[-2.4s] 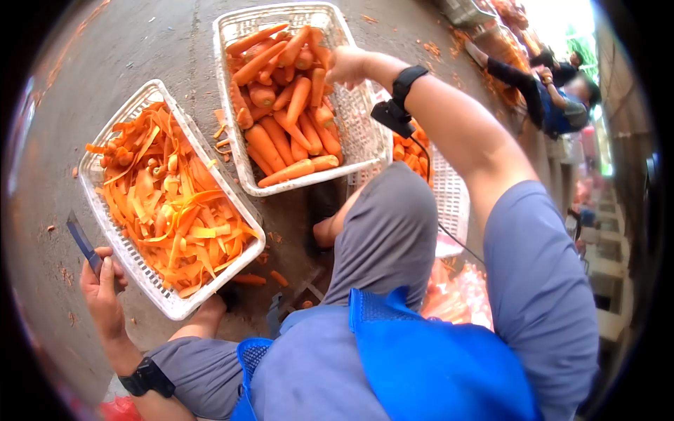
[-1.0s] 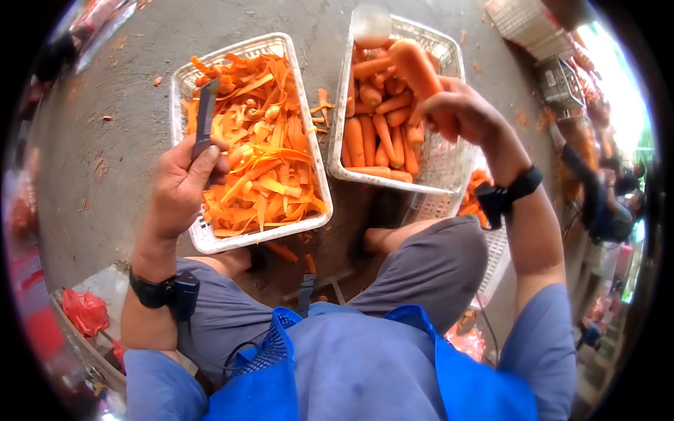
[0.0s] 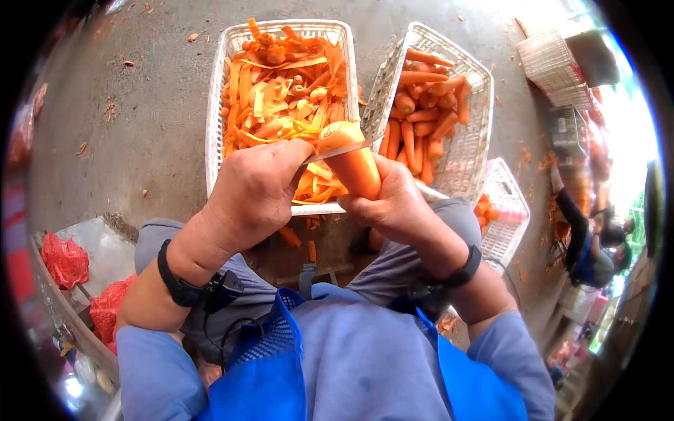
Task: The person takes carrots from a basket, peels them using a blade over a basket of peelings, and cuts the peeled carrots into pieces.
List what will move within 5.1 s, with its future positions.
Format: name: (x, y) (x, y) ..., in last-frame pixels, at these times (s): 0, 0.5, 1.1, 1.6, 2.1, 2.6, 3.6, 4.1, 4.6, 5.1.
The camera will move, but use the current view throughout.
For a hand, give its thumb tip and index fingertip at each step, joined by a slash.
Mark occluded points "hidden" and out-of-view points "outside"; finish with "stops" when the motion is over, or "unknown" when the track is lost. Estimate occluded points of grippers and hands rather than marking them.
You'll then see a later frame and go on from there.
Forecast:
peeler knife with blue handle: (329, 154) (334, 132) (307, 140) (225, 98) (306, 105) (283, 134) (322, 130) (277, 77) (254, 61) (298, 82)
medium carrot: (352, 161) (352, 150) (353, 142) (332, 142) (360, 159) (344, 159) (346, 129) (335, 148) (349, 128) (338, 154)
left hand: (295, 167)/(308, 152) (302, 151)/(305, 146) (313, 169)/(324, 160) (256, 112)/(268, 106) (304, 131)/(306, 131) (273, 146)/(266, 145) (366, 164)/(366, 160) (298, 71)/(294, 78) (272, 55)/(270, 63) (323, 85)/(318, 96)
right hand: (347, 196)/(344, 178) (348, 177)/(351, 165) (351, 143)/(333, 130) (410, 180)/(342, 146) (356, 172)/(352, 182) (340, 179)/(348, 169) (359, 117)/(323, 122) (348, 122)/(318, 133) (366, 110)/(332, 122) (340, 120)/(311, 131)

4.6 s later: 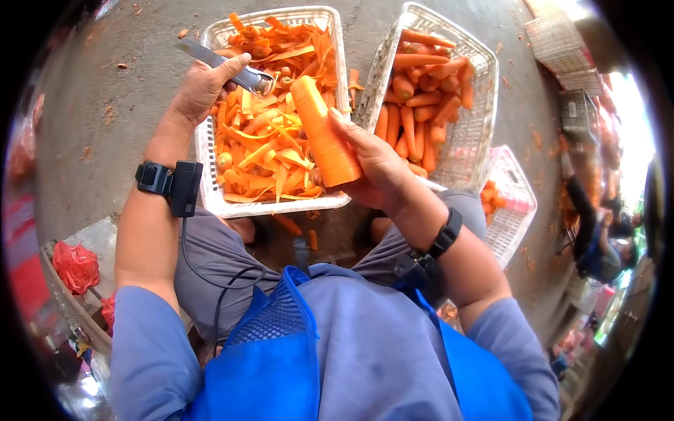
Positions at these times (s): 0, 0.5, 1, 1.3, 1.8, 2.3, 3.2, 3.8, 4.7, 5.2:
peeler knife with blue handle: (225, 66) (263, 90) (253, 85) (275, 95) (250, 60) (257, 79) (234, 77) (290, 127) (277, 116) (206, 70)
medium carrot: (324, 132) (316, 158) (324, 126) (324, 155) (474, 230) (411, 79) (306, 147) (299, 104) (322, 168) (315, 139)
left hand: (243, 57)/(243, 65) (289, 90)/(286, 102) (283, 86)/(285, 91) (294, 95)/(297, 98) (273, 53)/(272, 59) (282, 66)/(282, 72) (250, 72)/(250, 77) (326, 146)/(324, 145) (301, 123)/(300, 125) (220, 59)/(222, 63)
right hand: (340, 111)/(307, 126) (317, 123)/(288, 135) (339, 106)/(308, 115) (324, 113)/(297, 130) (493, 217)/(456, 209) (427, 61)/(395, 66) (317, 120)/(290, 138) (317, 111)/(292, 119) (315, 124)/(294, 134) (326, 118)/(302, 129)

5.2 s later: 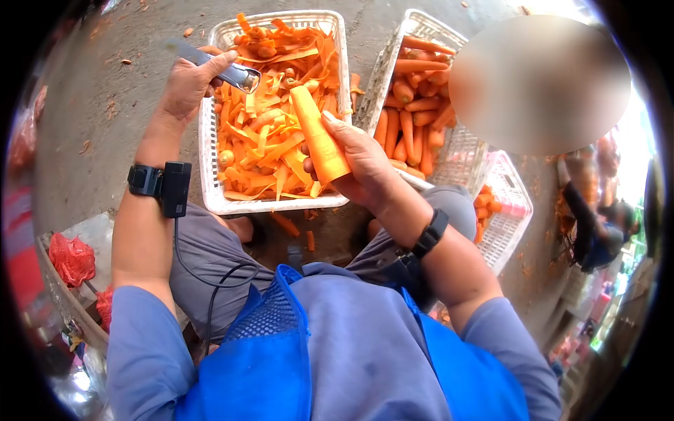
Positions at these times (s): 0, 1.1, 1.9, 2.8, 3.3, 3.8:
peeler knife with blue handle: (216, 65) (235, 79) (246, 97) (240, 103) (210, 77) (324, 161)
medium carrot: (319, 135) (312, 133) (315, 144) (327, 169) (331, 158) (357, 119)
left hand: (230, 56)/(231, 59) (257, 71)/(262, 77) (267, 94)/(279, 90) (261, 88)/(271, 92) (235, 63)/(241, 70) (322, 191)/(319, 173)
right hand: (330, 115)/(307, 125) (320, 108)/(296, 122) (324, 120)/(294, 134) (325, 183)/(322, 185) (333, 164)/(325, 175) (346, 144)/(347, 150)

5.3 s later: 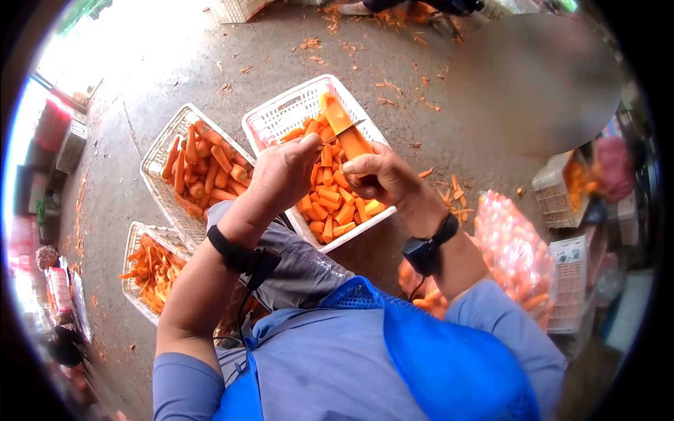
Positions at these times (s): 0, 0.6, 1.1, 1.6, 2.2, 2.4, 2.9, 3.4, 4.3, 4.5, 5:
peeler knife with blue handle: (335, 134) (226, 134) (117, 281) (120, 318) (116, 319) (115, 316) (112, 318) (111, 320) (141, 312) (141, 305) (149, 293)
large thick carrot: hidden hidden hidden hidden hidden hidden (201, 207) (104, 188) (153, 299) (149, 295) (151, 289)
left hand: (315, 154)/(310, 154) (231, 154)/(235, 156) (127, 287)/(129, 285) (132, 323)/(132, 320) (126, 322)/(127, 318) (126, 319)/(126, 314) (124, 322)/(124, 316) (123, 326)/(123, 319) (146, 322)/(142, 317) (145, 317)/(142, 313) (151, 303)/(149, 296)
right hand: (349, 165)/(339, 162) (353, 150)/(366, 122) (255, 155)/(258, 120) (184, 183)/(176, 177) (217, 220)/(220, 207) (212, 222)/(216, 206) (200, 211)/(200, 194) (89, 179)/(89, 165) (154, 312)/(147, 297) (149, 308)/(146, 294) (151, 301)/(148, 286)

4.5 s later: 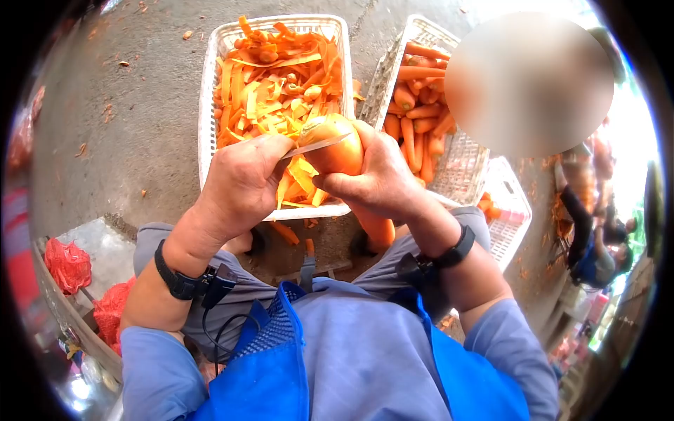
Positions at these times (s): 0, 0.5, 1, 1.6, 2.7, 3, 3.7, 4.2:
peeler knife with blue handle: (307, 148) (313, 132) (298, 134) (283, 146) (282, 118) (269, 83) (328, 182) (240, 82)
large thick carrot: (345, 166) (346, 155) (327, 159) (366, 130) (333, 156) (353, 144) (340, 143) (323, 178)
left hand: (281, 163)/(288, 153) (294, 143)/(304, 131) (283, 146)/(282, 142) (295, 150)/(312, 158) (277, 147)/(273, 143) (285, 114)/(277, 115) (351, 188)/(358, 181) (259, 86)/(257, 83)
right hand: (323, 180)/(328, 144) (325, 167)/(337, 136) (311, 174)/(322, 144) (355, 168)/(355, 91) (348, 204)/(342, 176) (349, 170)/(343, 157) (358, 141)/(326, 143) (342, 145)/(311, 159)

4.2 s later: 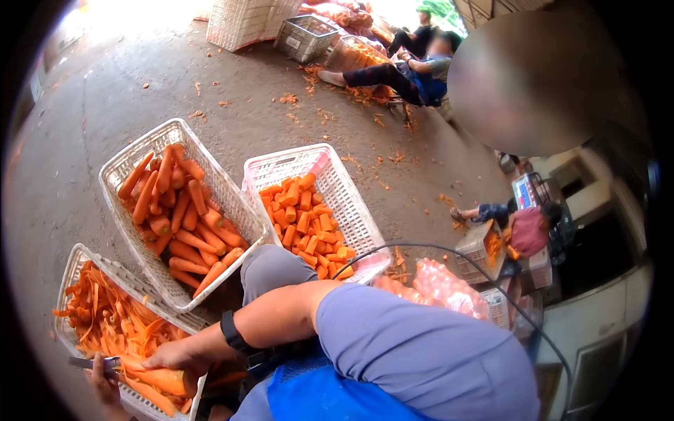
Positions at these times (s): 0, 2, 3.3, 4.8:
peeler knife with blue handle: (95, 364) (91, 351) (80, 380) (78, 365)
large thick carrot: (160, 377) (138, 341) (132, 352) (141, 359)
left hand: (100, 355)/(98, 353) (83, 352)/(82, 340) (79, 368)/(80, 365) (77, 353)/(80, 353)
right hand: (141, 355)/(147, 375) (131, 337)/(131, 348) (121, 338)/(125, 350) (130, 349)/(136, 360)

